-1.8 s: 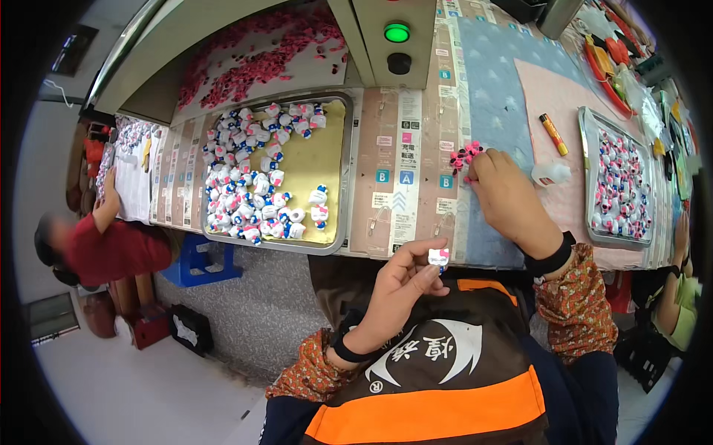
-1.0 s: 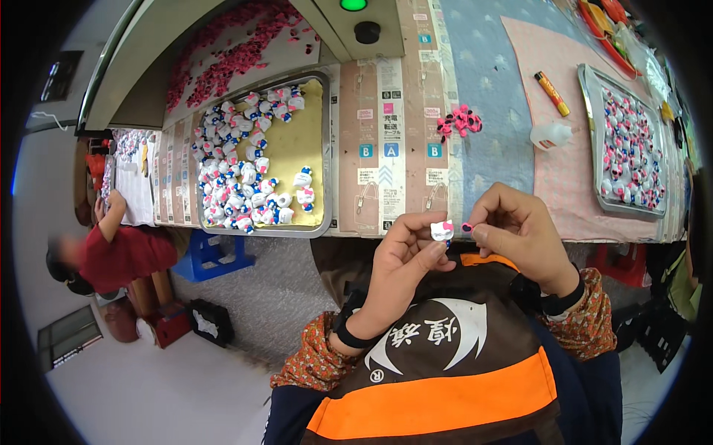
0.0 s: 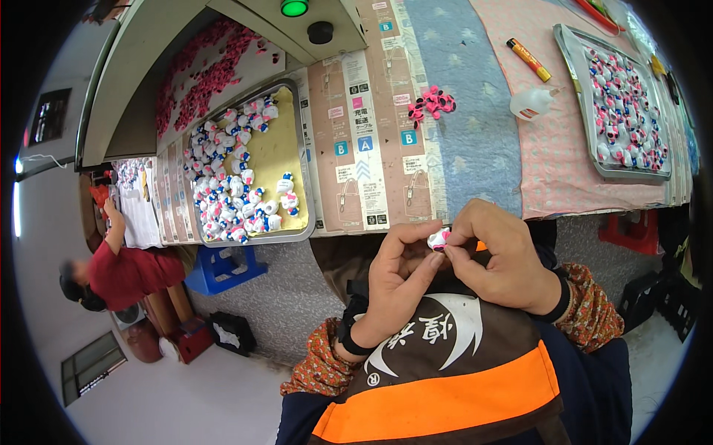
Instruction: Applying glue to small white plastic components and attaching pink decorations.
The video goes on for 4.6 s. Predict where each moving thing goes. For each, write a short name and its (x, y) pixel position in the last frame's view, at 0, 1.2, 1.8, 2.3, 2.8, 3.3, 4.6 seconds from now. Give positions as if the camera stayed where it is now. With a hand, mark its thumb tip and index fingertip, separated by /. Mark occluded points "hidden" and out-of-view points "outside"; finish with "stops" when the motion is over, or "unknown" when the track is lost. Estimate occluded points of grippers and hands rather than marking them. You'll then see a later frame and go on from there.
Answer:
white cat figurine with blue body: (439, 239) (436, 243) (436, 249) (440, 256) (435, 251) (438, 250) (434, 240)
pink toy sunglasses: (439, 248) (440, 250) (438, 258) (441, 263) (438, 258) (440, 257) (439, 248)
left hand: (438, 256)/(433, 223) (432, 254)/(427, 229) (427, 258)/(430, 236) (431, 267)/(435, 245) (432, 263)/(430, 236) (435, 263)/(433, 231) (435, 259)/(425, 236)
right hand: (458, 249)/(467, 242) (459, 254)/(464, 244) (450, 258)/(466, 247) (450, 264)/(464, 255) (450, 262)/(461, 247) (453, 262)/(465, 248) (456, 250)/(464, 241)

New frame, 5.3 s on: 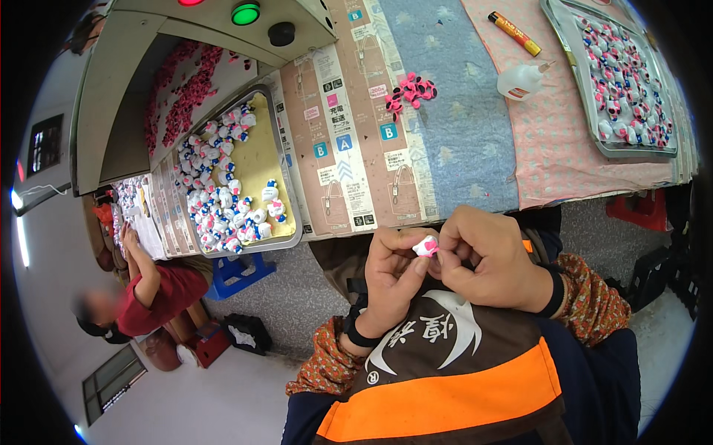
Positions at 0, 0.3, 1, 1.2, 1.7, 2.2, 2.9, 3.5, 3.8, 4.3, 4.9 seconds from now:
left hand: (423, 258)/(412, 236) (423, 259)/(421, 235) (428, 264)/(431, 241) (429, 259)/(428, 233) (426, 257)/(424, 225) (423, 261)/(427, 228) (425, 252)/(425, 219) (423, 246)/(431, 215) (432, 249)/(427, 214) (428, 251)/(416, 220) (427, 250)/(413, 219)
right hand: (445, 256)/(459, 249) (441, 248)/(451, 241) (445, 263)/(452, 256) (447, 256)/(452, 247) (447, 252)/(452, 241) (438, 259)/(451, 247) (444, 256)/(450, 240) (451, 243)/(457, 226) (451, 242)/(458, 226) (447, 242)/(454, 233) (438, 250)/(436, 240)

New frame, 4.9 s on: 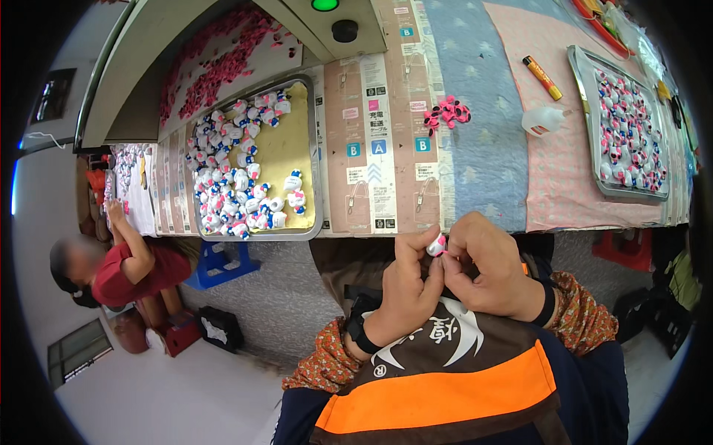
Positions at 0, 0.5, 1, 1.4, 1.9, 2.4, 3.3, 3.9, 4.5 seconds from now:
pink toy sunglasses: (441, 251) (439, 249) (438, 253) (442, 259) (438, 264) (432, 253) (442, 243) (434, 239) (436, 241)
white plastic glue bottle: (543, 120) (543, 120) (543, 120) (543, 120) (543, 120) (543, 120) (548, 127) (533, 244) (503, 279)
left hand: (437, 260)/(429, 229) (435, 255)/(423, 225) (437, 259)/(431, 230) (436, 263)/(426, 245) (443, 262)/(429, 243) (438, 257)/(435, 234) (438, 247)/(451, 223) (436, 247)/(438, 219) (439, 248)/(440, 222)
right hand: (453, 258)/(457, 247) (451, 261)/(452, 252) (460, 260)/(463, 249) (455, 264)/(459, 260) (455, 289)/(462, 289) (560, 175)/(578, 162) (552, 134)/(554, 124) (512, 263)/(528, 218) (488, 289)/(498, 257)

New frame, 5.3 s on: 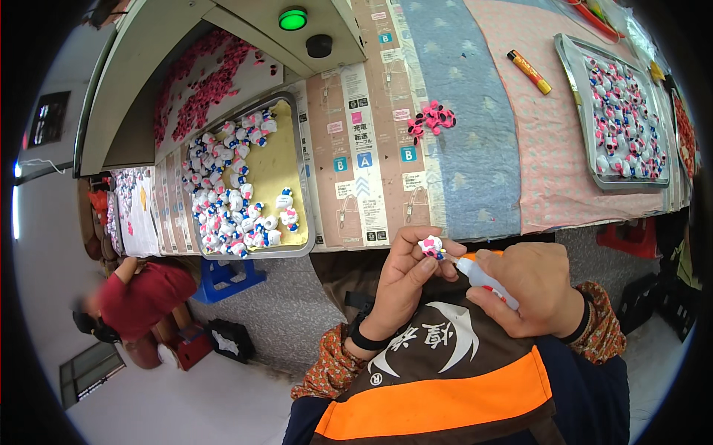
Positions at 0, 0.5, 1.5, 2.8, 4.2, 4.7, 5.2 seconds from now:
white cat figurine with blue body: (431, 247) (431, 247) (441, 254) (444, 257) (442, 269) (443, 267) (436, 263)
pink toy sunglasses: (430, 250) (431, 253) (445, 261) (445, 263) (444, 274) (445, 272) (431, 263)
white plastic glue bottle: (488, 285) (542, 140) (536, 141) stops
left hand: (432, 258)/(436, 231) (433, 260)/(434, 232) (444, 270)/(440, 240) (443, 273)/(445, 243) (443, 278)/(436, 258) (444, 276)/(437, 255) (426, 258)/(434, 249)
right hand: (479, 293)/(484, 260) (538, 153)/(541, 118) (463, 264)/(470, 256) (458, 262)/(470, 250) (456, 276)/(468, 267) (457, 275)/(469, 265) (455, 267)/(460, 263)

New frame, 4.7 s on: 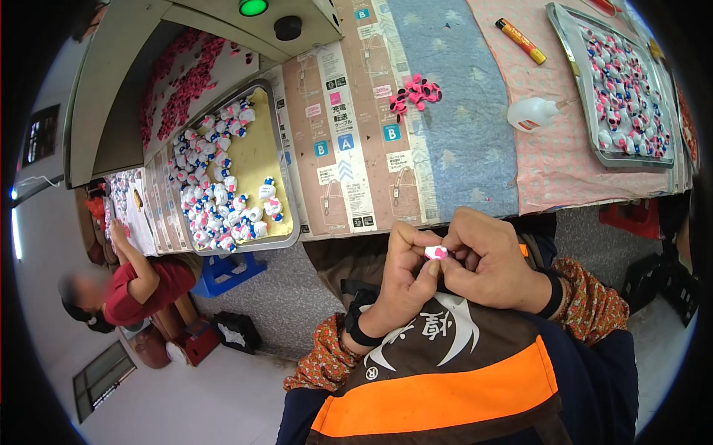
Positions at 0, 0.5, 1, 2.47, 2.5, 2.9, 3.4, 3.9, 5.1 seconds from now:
white cat figurine with blue body: (436, 253) (427, 248) (434, 242) (451, 243) (452, 242) (544, 190) hidden hidden hidden
pink toy sunglasses: (438, 258) (422, 248) (434, 244) (451, 246) (452, 245) (552, 192) hidden hidden hidden
left hand: (437, 261)/(429, 240) (416, 243)/(425, 233) (427, 251)/(429, 230) (450, 260)/(450, 228) (451, 259)/(450, 227) (454, 249)/(445, 201) (443, 109)/(407, 68) (420, 82)/(421, 76) (196, 62)/(184, 66)
right hand: (450, 261)/(463, 250) (448, 253)/(453, 248) (451, 250)/(456, 241) (463, 236)/(467, 240) (464, 235)/(467, 239) (542, 198)/(549, 185) (628, 108)/(634, 98) (596, 137)/(597, 127) (559, 147)/(562, 135)

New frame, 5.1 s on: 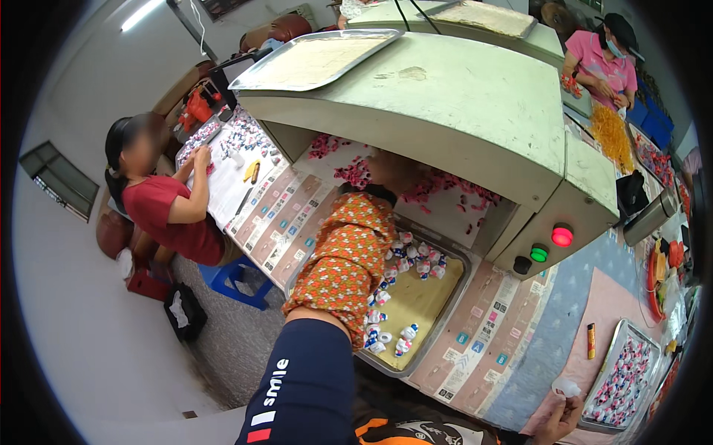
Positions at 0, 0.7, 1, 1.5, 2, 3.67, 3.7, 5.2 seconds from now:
white plastic glue bottle: (566, 388) (567, 388) (566, 386) (568, 386) (565, 390) outside outside outside
white cat figurine with pink bow: (409, 332) (409, 332) (409, 332) (409, 332) (409, 332) (472, 414) stops
left hand: (419, 159)/(406, 147) (389, 135)/(390, 139) (374, 145)/(376, 157) (530, 328)/(520, 322) (536, 362)/(547, 350) (468, 425)/(475, 403) (467, 426)/(475, 404) (467, 424)/(472, 408)
right hand: (562, 403)/(568, 397) (563, 398)/(567, 393) (562, 394)/(567, 390) (569, 392)/(580, 380) (561, 402)/(580, 386) outside outside outside/(507, 442)

